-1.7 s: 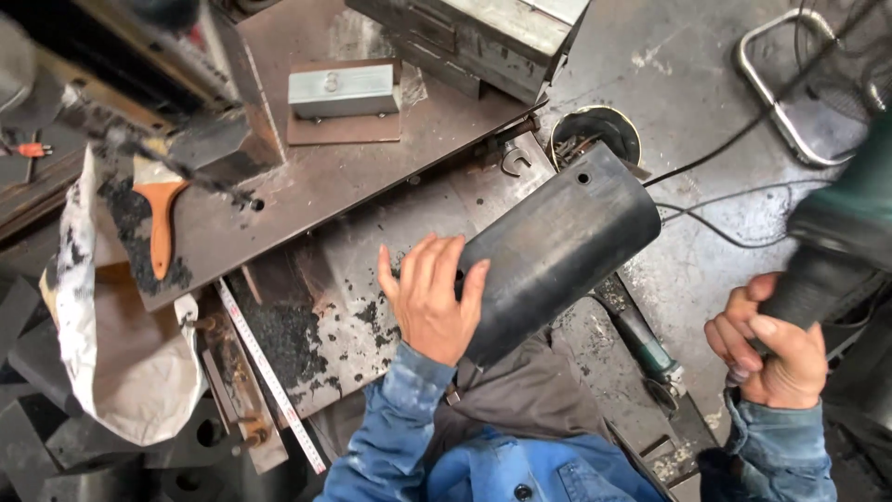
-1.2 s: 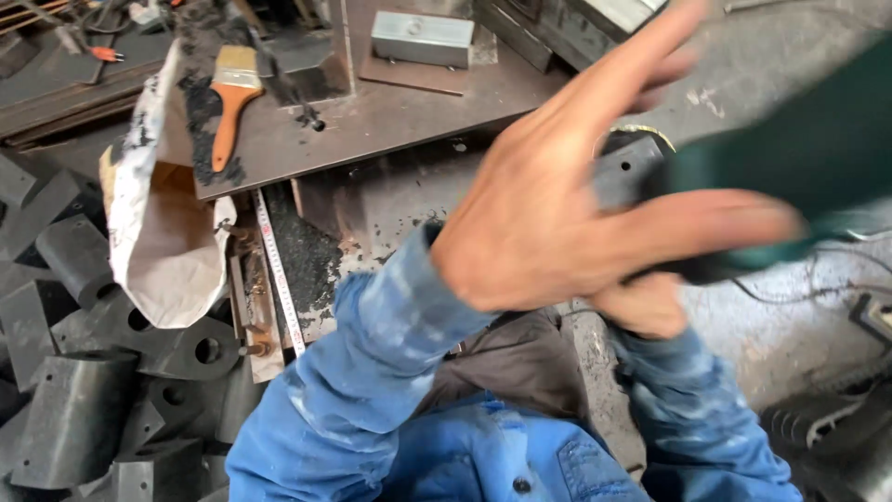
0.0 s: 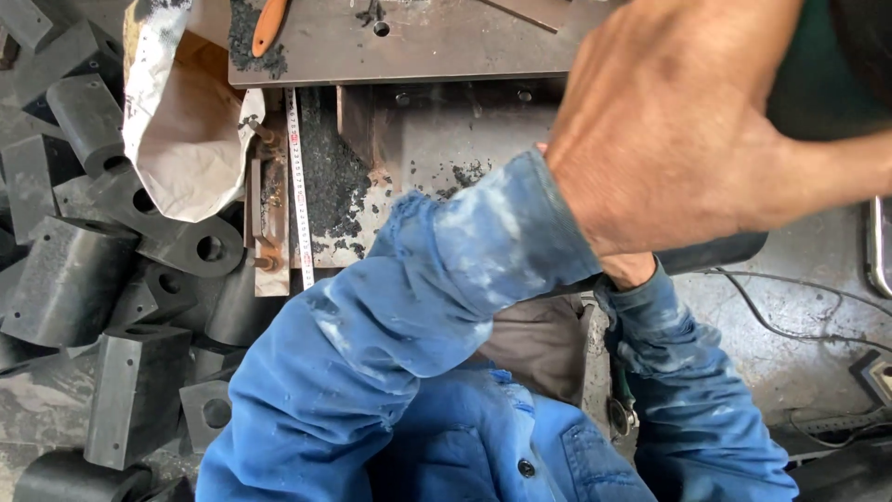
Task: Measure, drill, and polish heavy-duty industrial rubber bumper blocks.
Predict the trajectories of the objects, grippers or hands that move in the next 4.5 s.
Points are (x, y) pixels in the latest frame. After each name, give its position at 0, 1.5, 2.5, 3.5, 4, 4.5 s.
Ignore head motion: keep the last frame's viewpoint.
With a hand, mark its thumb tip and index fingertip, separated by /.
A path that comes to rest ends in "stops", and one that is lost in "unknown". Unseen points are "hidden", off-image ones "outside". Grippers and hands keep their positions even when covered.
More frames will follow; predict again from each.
green and black corded die grinder: (829, 84) (827, 131) (828, 122) (843, 139) (849, 147) (844, 131)
left hand: outside outside/(888, 56) outside/(871, 64) outside outside outside/(878, 55)
right hand: (598, 172)/(593, 114) (571, 227)/(586, 181) (570, 223)/(581, 184) (572, 223)/(580, 182) (570, 248)/(578, 214) (569, 262)/(577, 229)

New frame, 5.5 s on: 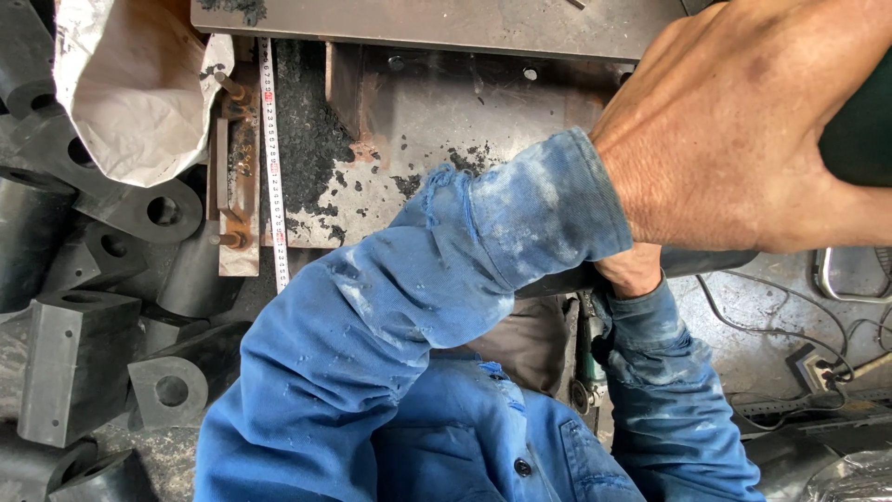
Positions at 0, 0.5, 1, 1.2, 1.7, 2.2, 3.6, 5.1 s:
black rubber bumper block with drilled holes: (680, 261) (680, 261) (680, 261) (680, 261) (680, 261) (680, 261) (634, 261) (709, 283)
green and black corded die grinder: (860, 132) (885, 158) (879, 172) (875, 165) (876, 168) hidden (798, 353) outside
left hand: outside outside outside outside outside outside (526, 259)/(509, 231) (597, 252)/(587, 238)
right hand: (569, 256)/(583, 221) (567, 255)/(582, 220) (577, 211)/(600, 162) (577, 213)/(602, 164) (572, 219)/(596, 157) (704, 206)/(698, 154) (822, 382)/(778, 358) outside/(855, 437)

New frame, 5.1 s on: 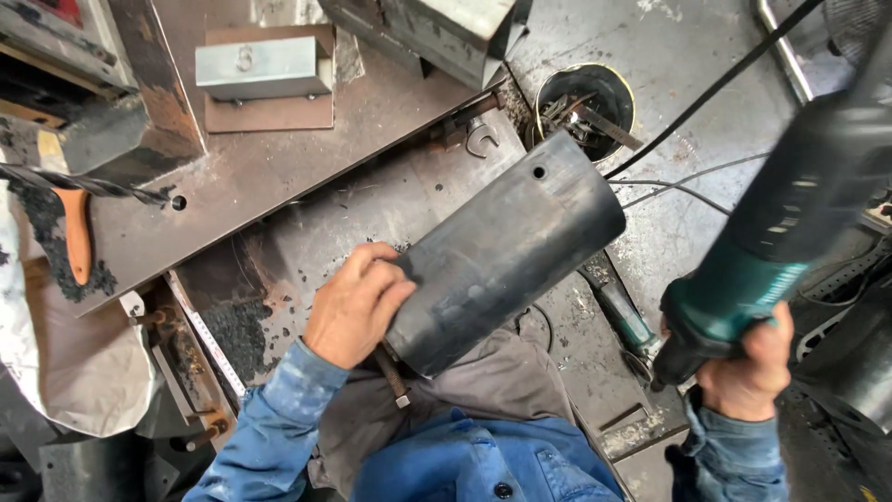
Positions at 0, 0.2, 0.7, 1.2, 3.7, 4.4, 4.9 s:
green and black corded die grinder: (767, 230) (828, 235) outside (724, 6) (688, 53) (696, 53) (669, 33)
left hand: (409, 283)/(395, 276) (414, 229)/(402, 219) outside outside (767, 92)/outside (746, 106)/outside (752, 80)/outside
right hand: (763, 328)/(708, 289) (823, 339)/(743, 274) (584, 198)/(609, 64) (587, 150)/(594, 94) (548, 190)/(550, 152) (540, 193)/(550, 144) (542, 175)/(535, 150)

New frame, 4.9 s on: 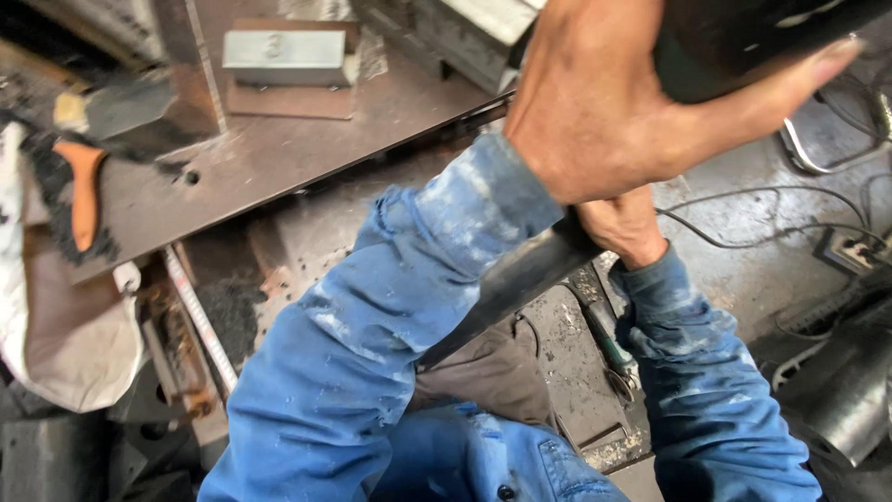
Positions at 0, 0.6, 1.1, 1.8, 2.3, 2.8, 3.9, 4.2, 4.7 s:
black rubber bumper block with drilled holes: (530, 272) (530, 272) (530, 272) (530, 272) (530, 272) hidden (520, 280) (550, 303) (544, 245)
green and black corded die grinder: (725, 49) (499, 112) (468, 132) (458, 138) (454, 117) hidden (682, 115) (670, 119) (513, 135)
left hand: (814, 85)/outside (505, 198)/(429, 74) (486, 215)/(400, 86) (476, 216)/(397, 84) (484, 222)/(391, 71) (583, 196)/(671, 71) (393, 278)/(399, 275) (387, 270)/(403, 274) (405, 235)/(427, 240)
right hand: (573, 178)/(570, 153) (429, 247)/(419, 219) (426, 249)/(422, 239) (424, 248)/(421, 242) (434, 258)/(433, 228) (610, 222)/(579, 165) (648, 173)/(669, 184) (627, 174)/(659, 180) (674, 147)/(689, 134)

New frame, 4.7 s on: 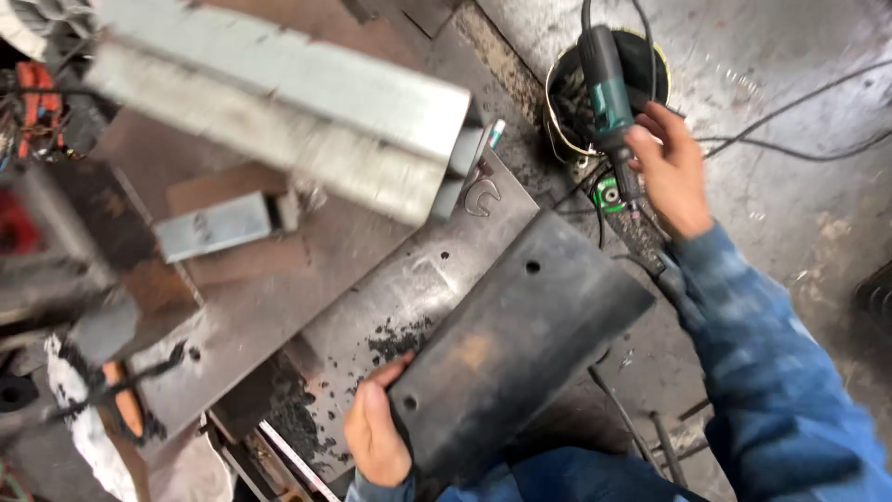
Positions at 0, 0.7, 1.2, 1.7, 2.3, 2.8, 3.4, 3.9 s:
black rubber bumper block with drilled holes: (516, 342) (481, 319) (517, 275) (518, 296) (504, 303) (468, 300) (355, 337) (348, 340)
left hand: (368, 390)/(398, 369) (380, 453)/(363, 431) (360, 498)/(346, 473) outside (385, 476)/(365, 444) (345, 408)/(327, 388) (320, 413)/(274, 418) (310, 394)/(257, 392)
right hand: (633, 135)/(648, 107) (521, 247)/(509, 235) (540, 240)/(553, 241) (565, 246)/(567, 232) (582, 220)/(582, 211) (548, 259)/(543, 245) (376, 250)/(391, 205) (378, 286)/(391, 262)

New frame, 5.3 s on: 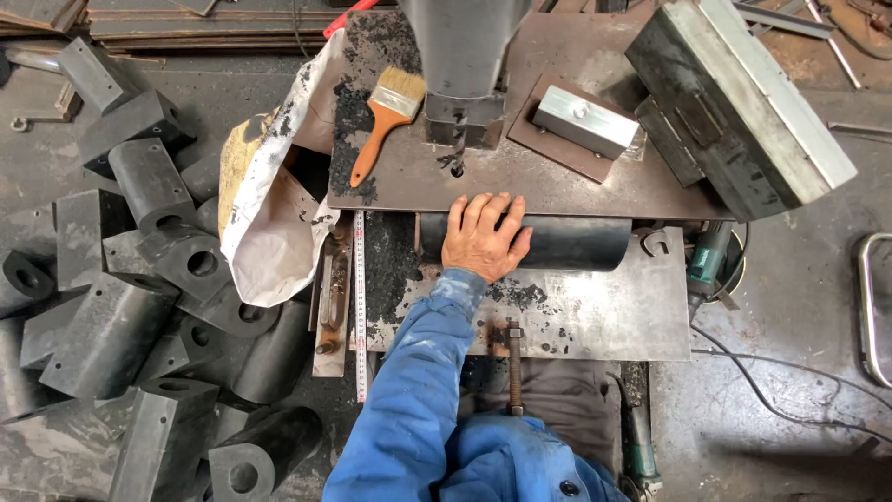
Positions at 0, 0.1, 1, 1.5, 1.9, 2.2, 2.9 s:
sledge hammer with wooden handle: hidden (868, 439) (621, 284) (594, 264) (548, 256) (625, 310) (601, 339)

